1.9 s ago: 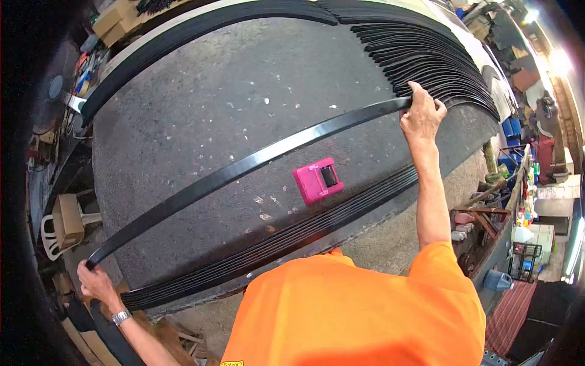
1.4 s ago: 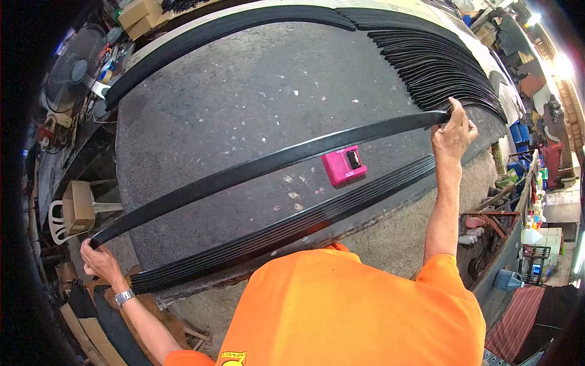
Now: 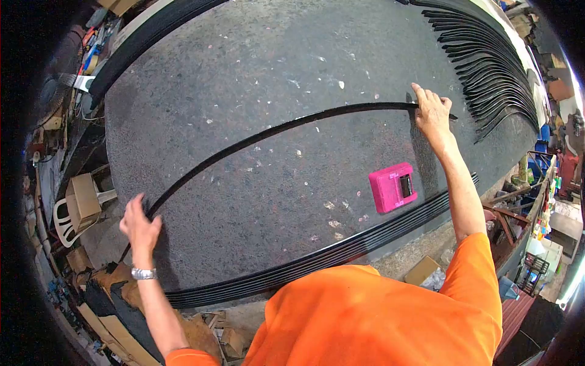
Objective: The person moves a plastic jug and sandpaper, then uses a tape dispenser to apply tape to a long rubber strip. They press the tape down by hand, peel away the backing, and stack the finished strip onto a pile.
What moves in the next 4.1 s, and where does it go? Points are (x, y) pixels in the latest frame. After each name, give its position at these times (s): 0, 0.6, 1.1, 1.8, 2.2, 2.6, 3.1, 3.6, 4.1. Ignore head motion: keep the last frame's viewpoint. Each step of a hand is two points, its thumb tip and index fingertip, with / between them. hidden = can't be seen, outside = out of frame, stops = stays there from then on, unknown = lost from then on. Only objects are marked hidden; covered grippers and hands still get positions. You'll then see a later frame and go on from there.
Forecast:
long black rubber strip: (283, 127) (285, 136) (282, 146) (291, 139) (299, 134) (296, 134) (280, 27) outside outside
left hand: (156, 217)/(142, 195) (245, 155)/(245, 148) (248, 161)/(252, 157) (249, 161)/(247, 152) (189, 195)/(185, 187) (158, 217)/(156, 210) (143, 119)/(139, 114) (149, 61)/(146, 52) (167, 72)/(157, 67)
right hand: (421, 109)/(415, 87) (348, 163)/(346, 142) (314, 149)/(312, 122) (309, 193)/(309, 158) (409, 138)/(408, 111) (433, 113)/(429, 93) (413, 42)/(408, 28) (385, 2)/outside (373, 4)/(383, 1)

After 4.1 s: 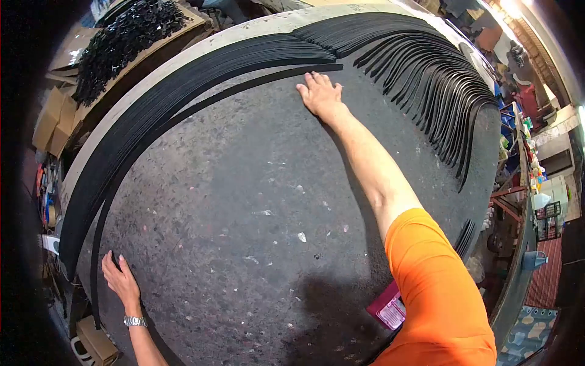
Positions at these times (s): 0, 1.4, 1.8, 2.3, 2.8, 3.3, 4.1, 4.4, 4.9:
long black rubber strip: (178, 117) (141, 150) (127, 166) (135, 157) (159, 134) stops
left hand: (119, 258)/(108, 251) (101, 197)/(81, 176) (94, 234)/(72, 218) (78, 267)/(67, 251) (90, 262)/(83, 269) (115, 278)/(102, 276) (124, 285)/(110, 280) (125, 285)/(111, 280) (196, 348)/(172, 340)
right hand: (298, 87)/(307, 74) (310, 97)/(319, 83) (315, 96)/(322, 80) (316, 95)/(322, 79) (314, 94)/(321, 79) (305, 100)/(316, 85) (237, 113)/(241, 94) (238, 123)/(250, 100) (275, 287)/(274, 255)

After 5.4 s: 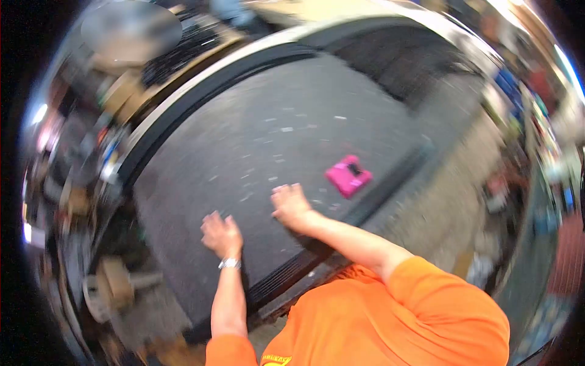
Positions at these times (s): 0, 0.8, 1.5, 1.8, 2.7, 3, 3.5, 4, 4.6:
long black rubber strip: hidden hidden hidden hidden (325, 255) (323, 257) (352, 236) (398, 94) (410, 82)
pink dispenser with black roller: (348, 176) (348, 176) (350, 176) (345, 178) (335, 182) stops
left hand: (230, 220)/(215, 214) (234, 220)/(218, 218) (354, 195)/(335, 161) (350, 196)/(329, 162) (339, 251)/(333, 244) (336, 251)/(332, 246) (295, 289)/(287, 286) (100, 292)/(76, 292) unknown
right hand: (275, 215)/(277, 196) (371, 210)/(372, 187) unknown

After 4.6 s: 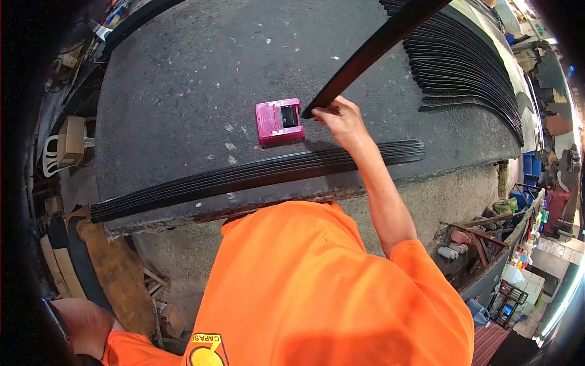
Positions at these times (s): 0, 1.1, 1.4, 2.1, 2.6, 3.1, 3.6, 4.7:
long black rubber strip: (416, 13) outside outside (133, 145) (219, 159) (208, 138) (228, 129) (206, 142)
right hand: (317, 113)/(313, 103) (304, 110)/(302, 103) (292, 109)/(291, 102) (428, 142)/(425, 134) (328, 154)/(324, 147) (244, 140)/(241, 132) (261, 128)/(258, 121) (271, 123)/(271, 118)

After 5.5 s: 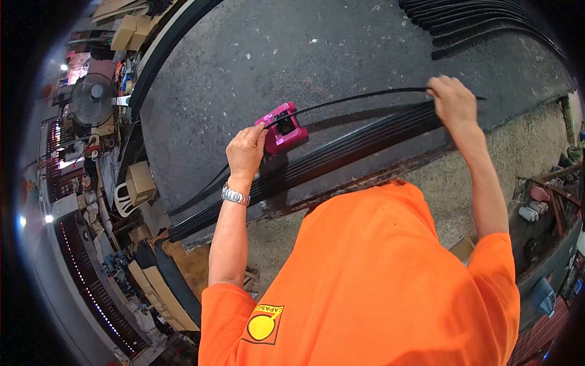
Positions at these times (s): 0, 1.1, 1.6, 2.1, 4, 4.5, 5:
long black rubber strip: (292, 113) hidden hidden (447, 73) (205, 134) (197, 164) (193, 184)

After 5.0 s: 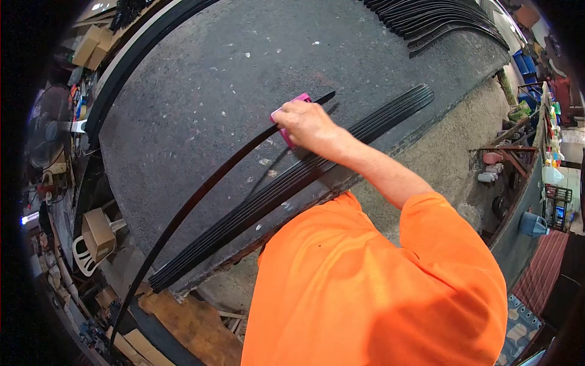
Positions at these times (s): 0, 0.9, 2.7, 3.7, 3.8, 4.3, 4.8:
long black rubber strip: (203, 189) (267, 134) (461, 86) (246, 77) (241, 80) (230, 101) (230, 101)
left hand: (120, 365)/outside (151, 252)/(148, 256) (368, 70)/(361, 68) (138, 237)/(140, 232) (147, 243)/(148, 239) (154, 232)/(152, 233) (191, 213)/(163, 219)
right hand: (288, 129)/(282, 122) (420, 73)/(422, 70) (572, 211)/(573, 214) (401, 36)/(399, 31) (390, 50)/(388, 45) (373, 82)/(375, 73) (366, 90)/(372, 78)

